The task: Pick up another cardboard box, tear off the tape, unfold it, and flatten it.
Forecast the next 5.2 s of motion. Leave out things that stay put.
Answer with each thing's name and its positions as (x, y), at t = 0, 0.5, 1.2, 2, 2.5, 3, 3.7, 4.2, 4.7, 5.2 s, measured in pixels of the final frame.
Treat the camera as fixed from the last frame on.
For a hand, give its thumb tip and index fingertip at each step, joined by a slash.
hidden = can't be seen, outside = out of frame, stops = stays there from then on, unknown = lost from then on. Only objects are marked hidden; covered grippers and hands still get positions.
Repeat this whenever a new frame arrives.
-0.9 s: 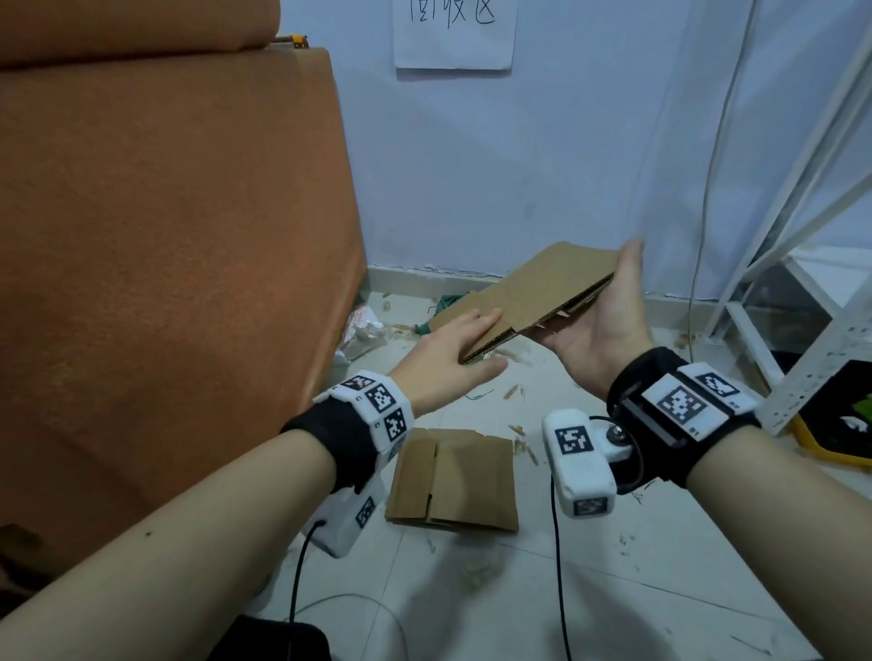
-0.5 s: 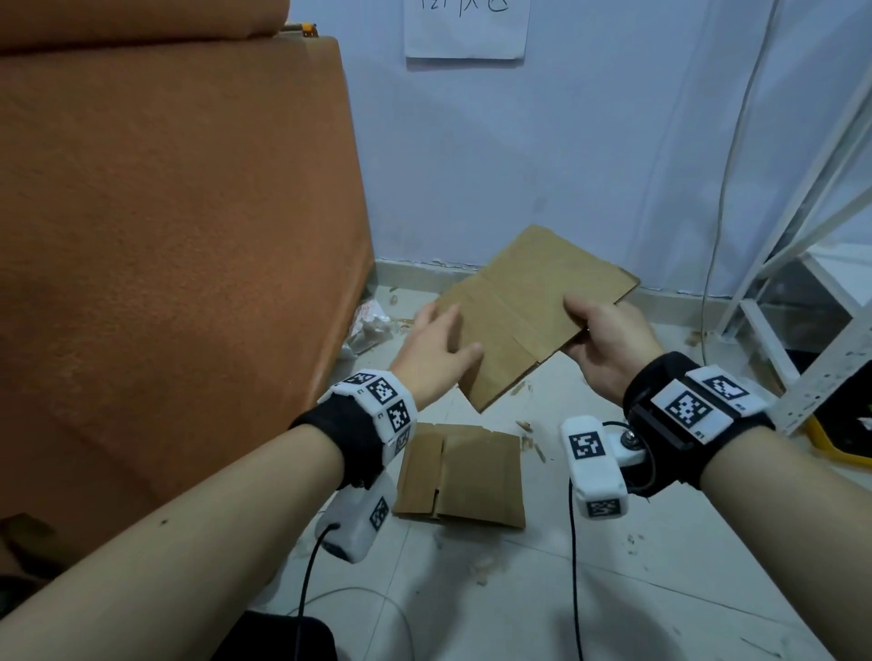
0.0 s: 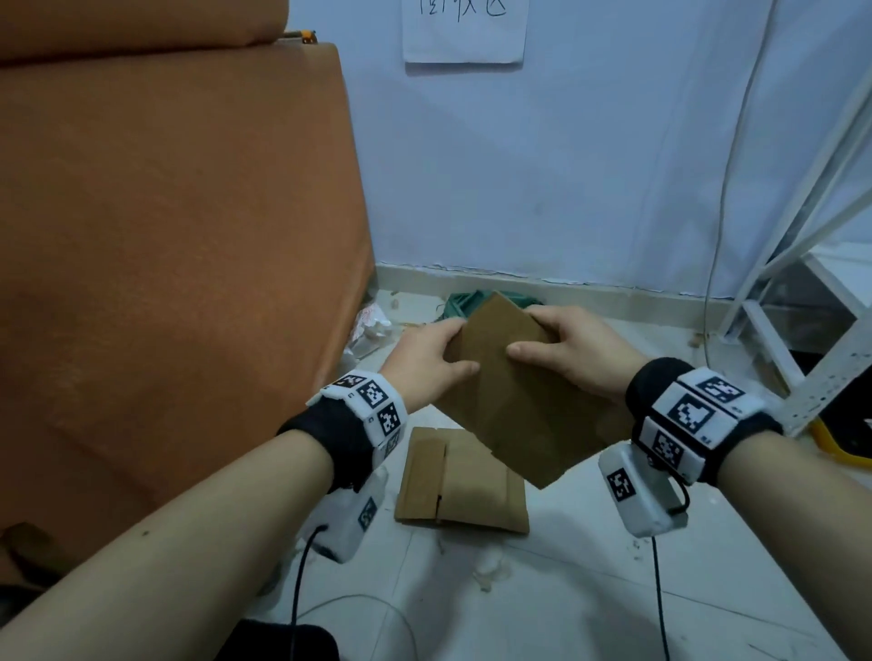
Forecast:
small flattened cardboard box: (525, 395) (484, 331) (463, 459) (469, 486) (502, 473) (493, 481) (496, 489) (506, 392) (490, 380) (498, 466)
larger flattened cardboard pile: (462, 482) (462, 482) (462, 482) (482, 426) (511, 424) (507, 444) (504, 423) (593, 386) (595, 389) (556, 449)
left hand: (479, 360)/(477, 323) (422, 326)/(430, 310) (436, 457)/(425, 438) (452, 491)/(421, 474) (470, 477)/(455, 438) (463, 489)/(458, 470) (464, 486)/(453, 473) (459, 390)/(445, 390) (448, 378)/(429, 380) (463, 465)/(445, 470)
right hand: (505, 346)/(505, 340) (549, 341)/(549, 332) (493, 464)/(503, 468) (498, 490)/(526, 491) (541, 484)/(572, 462) (540, 488)/(565, 469) (537, 489)/(562, 481) (562, 400)/(584, 411) (555, 384)/(581, 401) (537, 471)/(561, 485)

